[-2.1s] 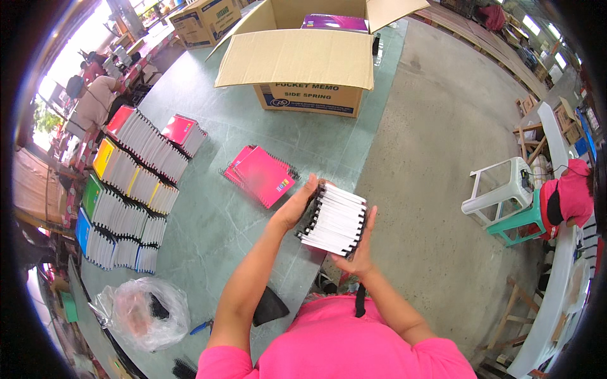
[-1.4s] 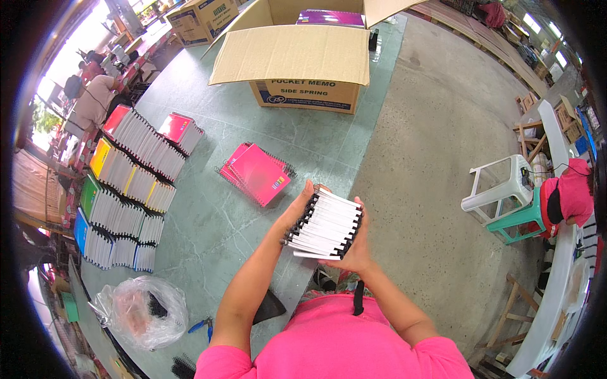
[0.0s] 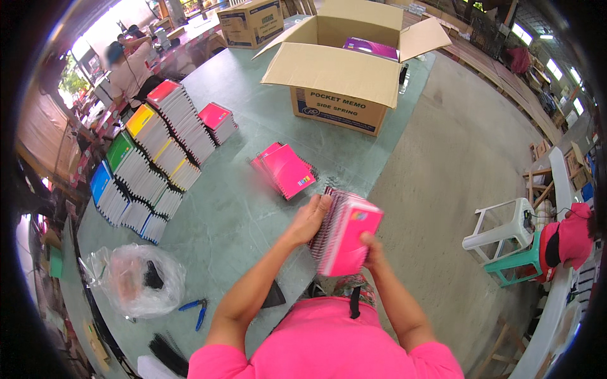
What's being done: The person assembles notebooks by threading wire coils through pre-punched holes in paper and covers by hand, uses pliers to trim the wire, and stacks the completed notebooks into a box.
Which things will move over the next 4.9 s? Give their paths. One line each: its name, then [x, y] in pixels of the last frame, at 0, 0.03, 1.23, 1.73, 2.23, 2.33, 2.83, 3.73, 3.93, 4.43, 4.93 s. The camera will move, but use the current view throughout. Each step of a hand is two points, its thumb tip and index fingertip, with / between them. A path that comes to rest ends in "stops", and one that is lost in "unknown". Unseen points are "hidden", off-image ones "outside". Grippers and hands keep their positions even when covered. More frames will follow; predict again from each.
stack of pink spiral notebooks: [345, 233] [348, 231] [267, 221] [276, 218] [274, 213] [275, 215] [276, 214] [286, 215] [305, 212] [292, 218] [274, 230]
blue-handled pliers: [198, 308] [198, 308] [198, 308] [198, 308] [198, 308] [198, 308] [199, 303] [117, 289] [116, 274] [124, 269] [161, 278]
black curved plastic piece: [273, 296] [273, 296] [269, 278] [205, 227] [217, 218] stops
clear plastic bag of black wire clippings: [138, 280] [138, 280] [138, 280] [138, 280] [145, 282] [147, 284] [146, 281] [145, 284] [152, 276] [157, 279] [195, 284]
left hand: [323, 196]/[327, 202] [326, 197]/[326, 201] [291, 281]/[261, 266] [210, 240]/[188, 244] [176, 302]/[173, 299] [183, 303]/[181, 301] [206, 311]/[196, 310] [126, 287]/[124, 282] [118, 273]/[117, 270] [128, 273]/[127, 274] [161, 283]/[157, 277]
right hand: [359, 237]/[352, 215] [369, 233]/[352, 216] [254, 219]/[242, 237] [262, 220]/[247, 238] [262, 220]/[245, 236] [262, 220]/[245, 235] [266, 218]/[250, 232] [287, 209]/[269, 222] [300, 210]/[283, 218] [298, 211]/[281, 215] [280, 215]/[261, 219]

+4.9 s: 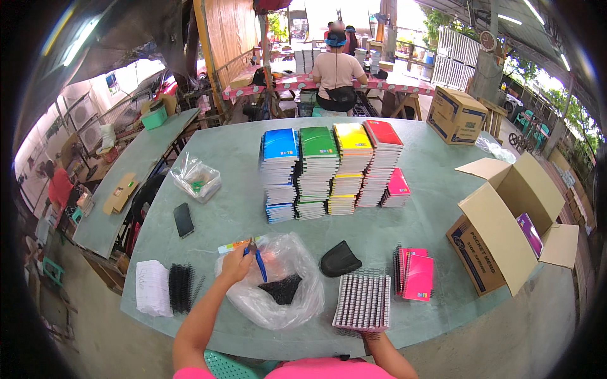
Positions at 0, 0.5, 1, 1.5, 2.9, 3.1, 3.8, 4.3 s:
stack of pink spiral notebooks: [363, 302] [373, 300] [369, 301] [370, 301] [337, 319] [335, 318] [327, 317] [320, 319]
blue-handled pliers: [255, 254] [193, 283] [232, 317] [232, 318] [275, 290] [273, 291] [269, 289] [262, 290]
left hand: [247, 254]/[245, 245] [189, 278]/[191, 288] [242, 318]/[230, 311] [230, 327]/[224, 311] [265, 301]/[269, 285] [264, 295]/[269, 279] [257, 291]/[263, 279] [250, 291]/[255, 282]
right hand: [377, 297]/[364, 288] [372, 296]/[354, 296] [370, 296]/[349, 297] [368, 296]/[349, 297] [366, 297]/[337, 294] [364, 297]/[336, 293] [355, 297]/[330, 296] [347, 298]/[324, 298]

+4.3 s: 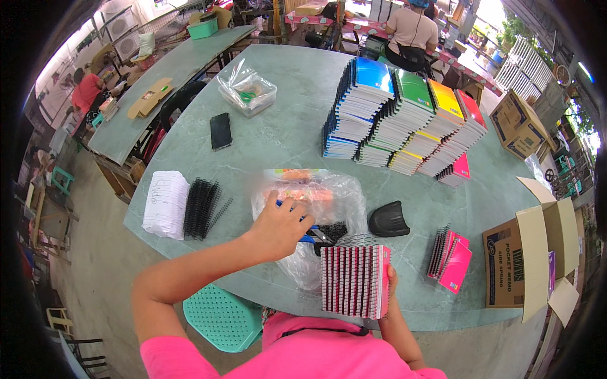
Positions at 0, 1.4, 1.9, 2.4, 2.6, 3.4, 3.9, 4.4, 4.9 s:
stack of pink spiral notebooks: [355, 280] [349, 277] [350, 276] [344, 279] [342, 279] [337, 279] stops
blue-handled pliers: [310, 235] [317, 236] [318, 236] [313, 239] [320, 241] [308, 244] [315, 244] [322, 242] [315, 229]
left hand: [292, 232]/[302, 222] [300, 233]/[309, 222] [300, 235]/[310, 221] [294, 236]/[303, 227] [304, 237]/[313, 228] [292, 242]/[299, 235] [295, 243]/[301, 235] [302, 241]/[311, 230] [315, 251]/[312, 239]
right hand: [391, 266]/[364, 258] [384, 264]/[358, 258] [384, 263]/[358, 258] [377, 263]/[353, 260] [376, 264]/[350, 261] [369, 262]/[345, 263] stops

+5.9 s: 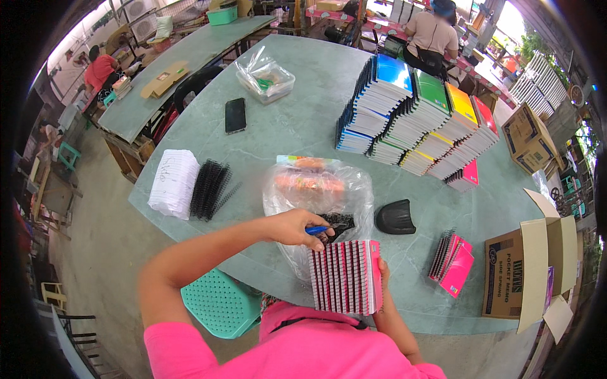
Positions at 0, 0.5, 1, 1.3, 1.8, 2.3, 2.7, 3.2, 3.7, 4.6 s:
stack of pink spiral notebooks: [345, 277] [348, 272] [349, 274] [355, 274] [362, 274] [369, 274] [368, 274] [368, 274] stops
blue-handled pliers: [321, 229] [326, 225] [320, 227] [295, 226] [308, 254] [313, 256] [313, 255] [319, 256] [323, 258] [331, 253]
left hand: [320, 249]/[326, 238] [324, 245]/[332, 228] [319, 245]/[323, 233] [286, 233]/[282, 220] [315, 253]/[318, 260] [322, 258]/[315, 262] [327, 257]/[315, 261] [334, 256]/[321, 261] [339, 255]/[324, 267] [344, 257]/[324, 257]
right hand: [380, 259]/[353, 257] [382, 256]/[357, 252] [386, 258]/[359, 252] [393, 259]/[366, 252] unknown

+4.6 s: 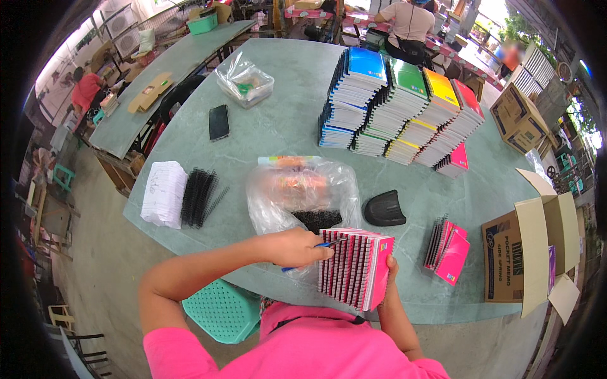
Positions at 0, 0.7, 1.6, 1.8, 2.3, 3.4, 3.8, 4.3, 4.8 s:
stack of pink spiral notebooks: [355, 268] [354, 271] [354, 274] [355, 275] [350, 278] [395, 309] [379, 290] [376, 329] [395, 282]
blue-handled pliers: [318, 249] [322, 264] [330, 270] [331, 271] [320, 253] hidden hidden hidden [254, 251]
left hand: [330, 253]/[312, 254] [342, 252]/[325, 274] [350, 257]/[338, 277] [347, 259]/[339, 283] [322, 255]/[312, 244] [406, 307]/[412, 284] [418, 286]/[395, 273] [410, 302]/[397, 307] [405, 238]/[406, 263]

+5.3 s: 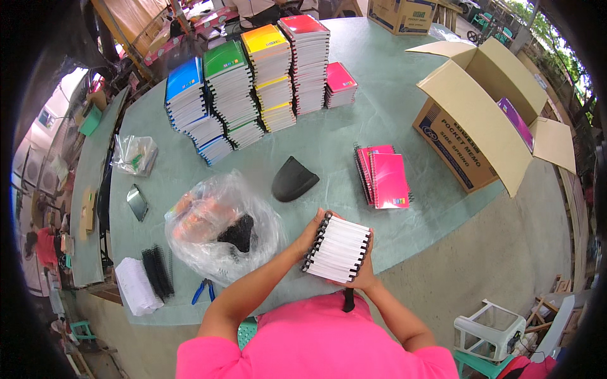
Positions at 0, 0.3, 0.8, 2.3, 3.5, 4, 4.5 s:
stack of pink spiral notebooks: [338, 249] [335, 246] [339, 260] hidden hidden hidden [286, 252]
blue-handled pliers: [204, 288] [204, 288] [204, 288] [202, 267] [204, 263] [202, 256] [206, 257]
left hand: [316, 206]/[339, 221] [324, 204]/[335, 213] [380, 246]/[380, 203] [213, 279]/[205, 264] [208, 269]/[203, 254] [205, 266]/[201, 252] [207, 262]/[204, 245]

